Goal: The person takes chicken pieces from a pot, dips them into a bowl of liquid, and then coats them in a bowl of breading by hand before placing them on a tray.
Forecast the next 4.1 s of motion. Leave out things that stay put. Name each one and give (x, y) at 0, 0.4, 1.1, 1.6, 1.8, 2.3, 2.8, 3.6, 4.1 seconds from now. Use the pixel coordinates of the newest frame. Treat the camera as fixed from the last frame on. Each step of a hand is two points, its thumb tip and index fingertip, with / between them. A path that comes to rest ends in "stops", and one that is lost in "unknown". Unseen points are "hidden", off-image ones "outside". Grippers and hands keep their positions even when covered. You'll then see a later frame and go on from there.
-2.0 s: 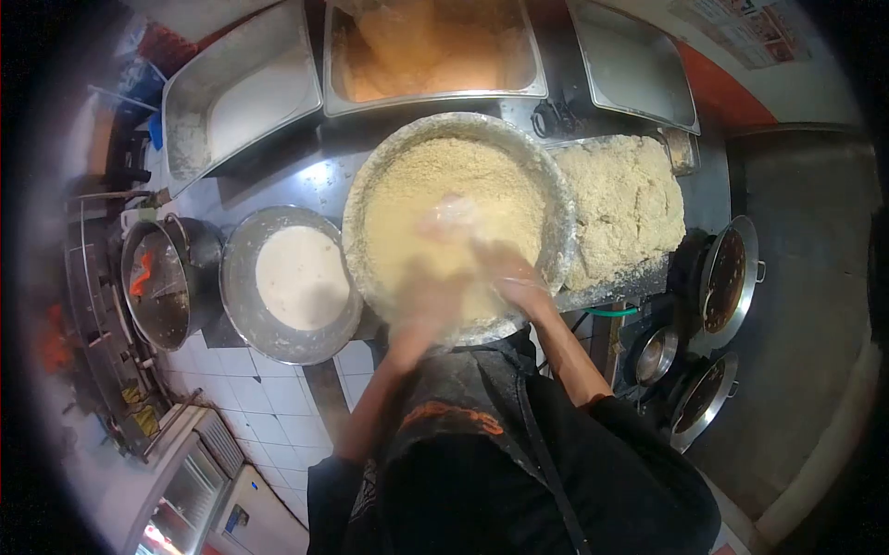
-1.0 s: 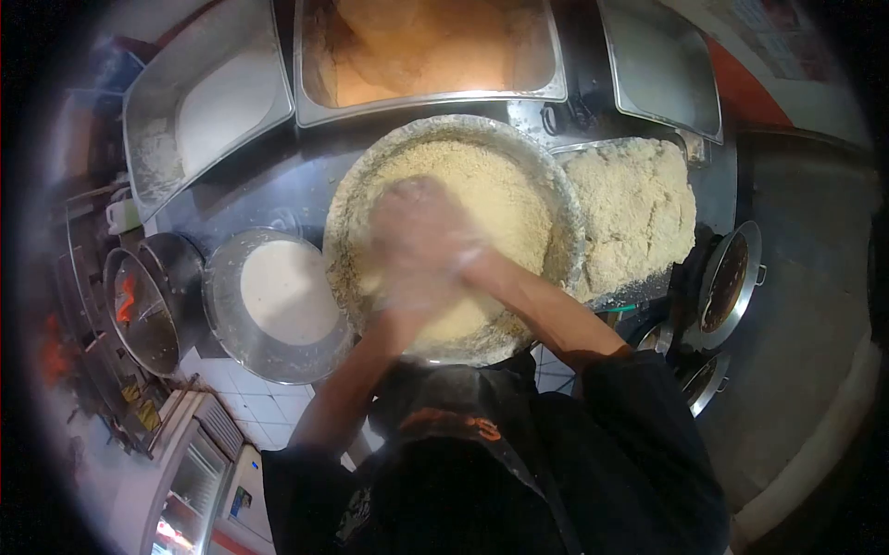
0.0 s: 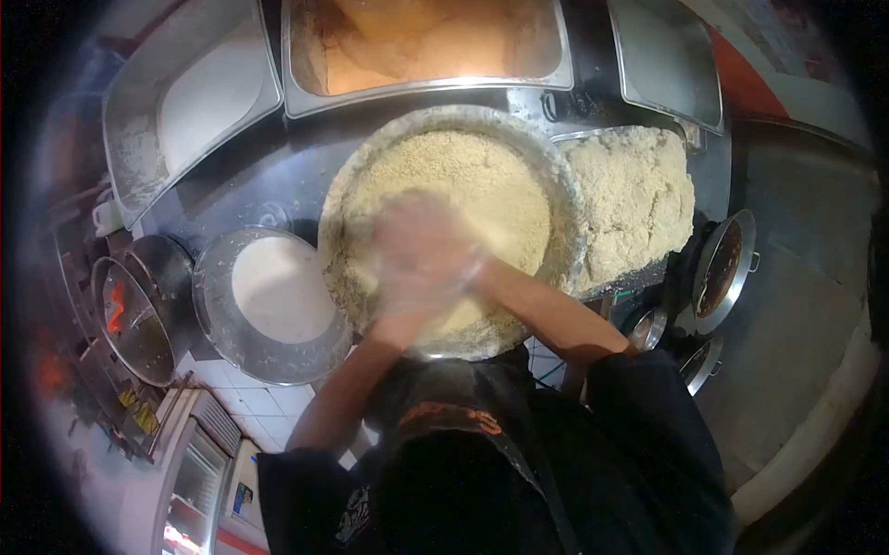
chicken piece: hidden (435, 167) hidden hidden hidden hidden hidden (472, 234) (480, 219)
left hand: (451, 283)/(438, 243) (448, 248)/(433, 209) (463, 285)/(463, 266) (450, 276)/(451, 249) (442, 276)/(444, 253) (445, 287)/(445, 268) (463, 266)/(469, 245) (440, 305)/(427, 276) (441, 311)/(440, 284)
right hand: (389, 259)/(371, 223) (435, 197)/(438, 165) (388, 238)/(375, 206) (382, 237)/(376, 199) (374, 242)/(369, 204) (373, 260)/(367, 222) (385, 223)/(381, 180) (475, 224)/(489, 205) (468, 232)/(477, 215)

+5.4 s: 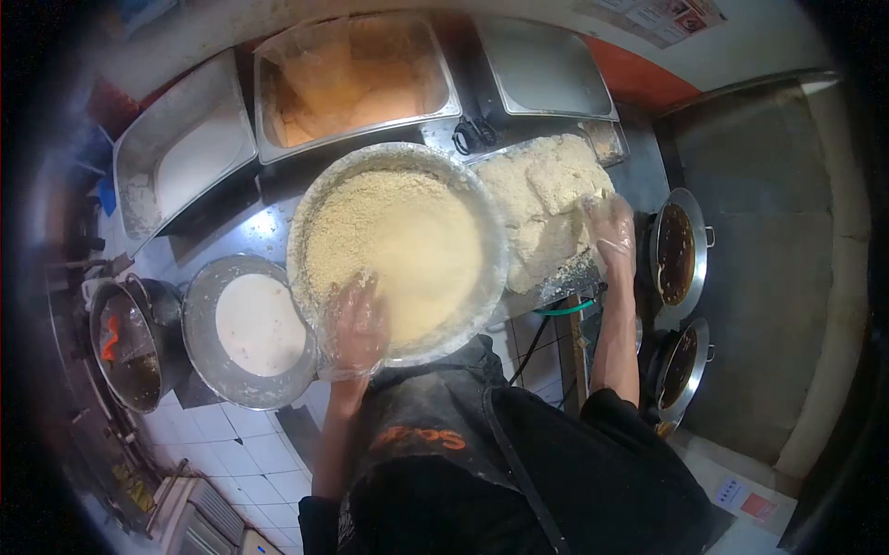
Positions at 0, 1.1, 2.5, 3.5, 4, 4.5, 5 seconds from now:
chicken piece: hidden (173, 343) (213, 356) (229, 362) (234, 355) (245, 340) (262, 308)
left hand: (380, 299)/(374, 273) (162, 328)/(158, 323) (214, 373)/(205, 354) (186, 336)/(209, 337) (193, 347)/(208, 348) (181, 375)/(188, 369) (185, 379)/(192, 371)
right hand: (583, 198)/(600, 191) (339, 236)/(363, 185) (220, 348)/(220, 329) (235, 361)/(241, 333) (243, 338)/(252, 310) (249, 347)/(249, 345) (257, 296)/(273, 288)

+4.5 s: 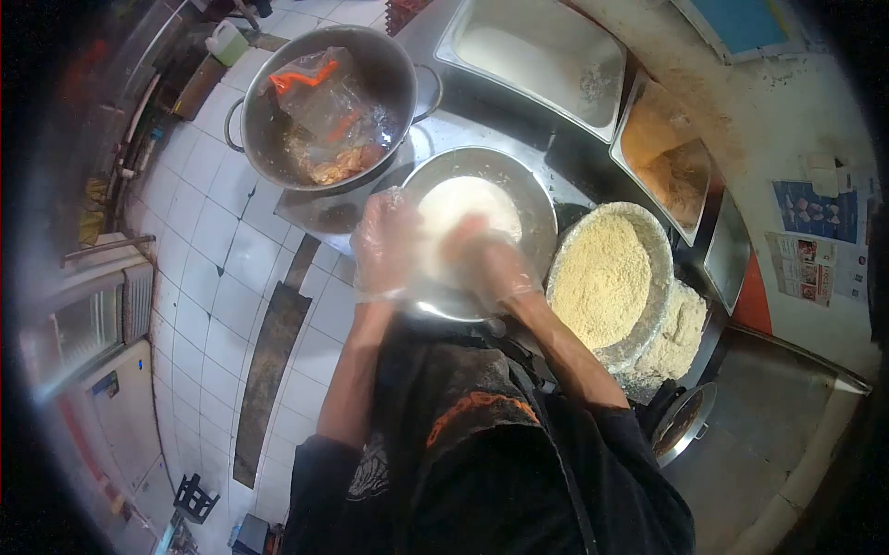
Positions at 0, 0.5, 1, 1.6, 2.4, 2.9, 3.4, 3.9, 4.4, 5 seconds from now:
chicken piece: (465, 236) (489, 226) (525, 220) (489, 238) (612, 275) (618, 277) (628, 271) (638, 265) hidden hidden
left hand: (401, 202)/(403, 204) (400, 210)/(405, 209) (392, 215)/(398, 214) (392, 223)/(397, 222) (492, 222)/(484, 217) (609, 308)/(599, 292) (610, 318)/(589, 279) (612, 305)/(620, 270) (619, 316)/(616, 302) (595, 312)/(600, 294)
right hand: (464, 245)/(462, 243) (502, 216)/(513, 223) (539, 229)/(550, 214) (515, 236)/(517, 219) (640, 292)/(630, 284) (624, 309)/(626, 302) (619, 316)/(616, 299) (634, 281)/(639, 267) (595, 265)/(597, 244) (580, 263)/(580, 236)

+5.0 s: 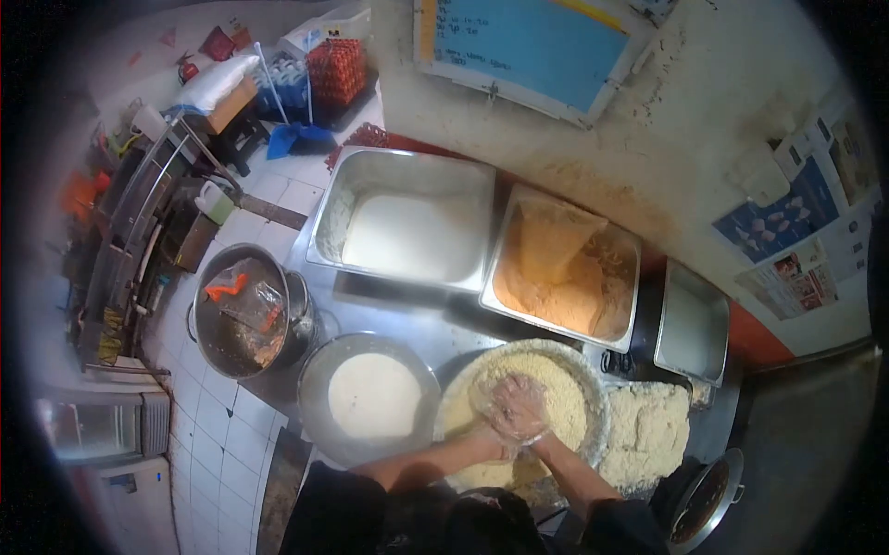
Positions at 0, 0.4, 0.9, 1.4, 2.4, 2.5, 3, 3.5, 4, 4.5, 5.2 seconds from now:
chicken piece: hidden hidden hidden hidden (530, 402) (508, 389) hidden hidden hidden hidden (538, 431)
left hand: (510, 452)/(520, 432) (494, 449)/(500, 437) (522, 447)/(530, 433) (538, 451)/(545, 435) (524, 444)/(525, 409) (514, 454)/(519, 428) (505, 451)/(514, 434) (490, 454)/(497, 437) (476, 453)/(478, 444) (525, 447)/(524, 448) (494, 460)/(501, 438)
right hand: (488, 408)/(485, 382) (471, 417)/(469, 389) (486, 414)/(489, 387) (500, 421)/(501, 395) (530, 405)/(537, 388) (511, 402)/(515, 384) (484, 410)/(485, 387) (470, 410)/(469, 390) (452, 416)/(453, 394) (500, 403)/(509, 378) (544, 426)/(560, 407)

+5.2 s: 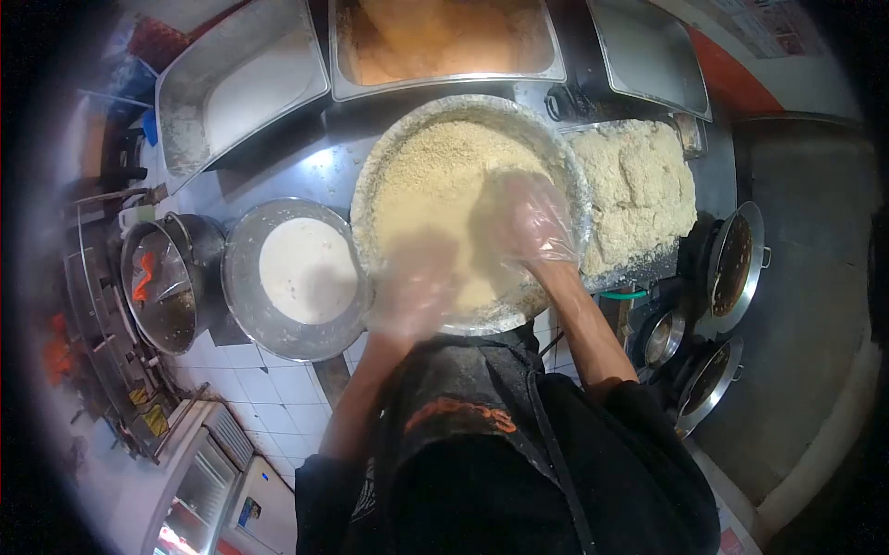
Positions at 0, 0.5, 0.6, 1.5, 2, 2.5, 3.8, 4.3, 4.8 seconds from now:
chicken piece: (492, 216) (495, 215) (498, 211) (509, 205) (524, 228) (645, 226) (663, 186) hidden hidden
left hand: (457, 273)/(453, 243) (451, 269)/(456, 240) (452, 268)/(458, 241) (440, 263)/(444, 238) (441, 260)/(445, 240) (448, 257)/(448, 235) (383, 294)/(376, 276) (186, 294)/(184, 291) (195, 298)/(197, 293)
right hand: (497, 207)/(506, 176) (493, 206)/(502, 181) (482, 200)/(501, 176) (500, 223)/(502, 191) (536, 216)/(541, 195) (677, 224)/(679, 208) (677, 168)/(681, 152) (578, 176)/(605, 138) (469, 184)/(494, 135)

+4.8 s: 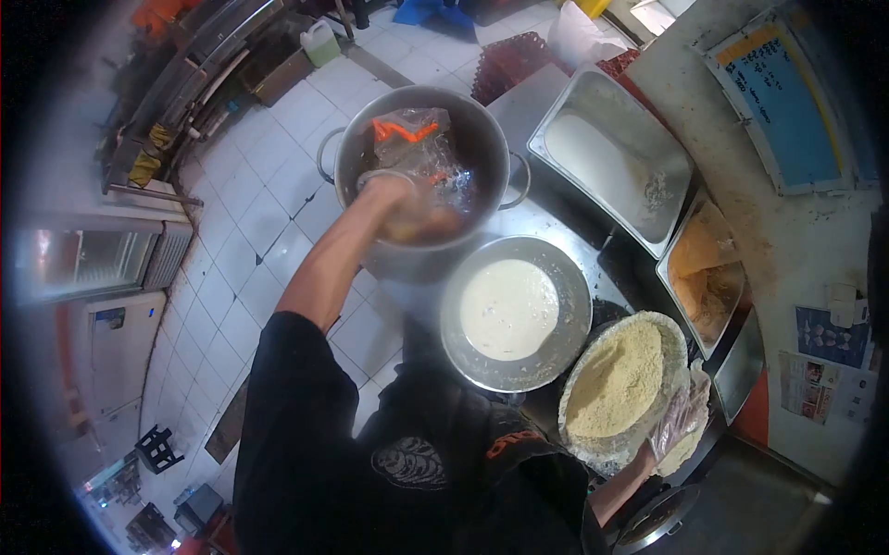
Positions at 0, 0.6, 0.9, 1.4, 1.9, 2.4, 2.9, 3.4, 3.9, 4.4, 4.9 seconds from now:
chicken piece: (428, 221) (427, 218) (459, 212) (508, 317) (540, 323) (540, 327) (527, 311) (496, 332) (523, 309) (583, 328) (505, 329)
left hand: (421, 211)/(415, 204) (404, 219)/(397, 208) (462, 237)/(460, 223) (511, 325)/(510, 321) (537, 338)/(542, 323) (531, 309)/(539, 300) (485, 320)/(482, 284) (451, 307)/(453, 279) (446, 300)/(450, 277) (446, 299)/(450, 275) (469, 305)/(465, 277)
right hand: (683, 389)/(699, 376) (642, 333)/(672, 307) (553, 325)/(575, 284) (591, 328)/(583, 317) (548, 359)/(553, 337) (573, 357)/(573, 339) (567, 319)/(570, 303) (516, 325)/(508, 320) (557, 311)/(567, 298) (588, 352)/(613, 334) (521, 335)/(533, 327)

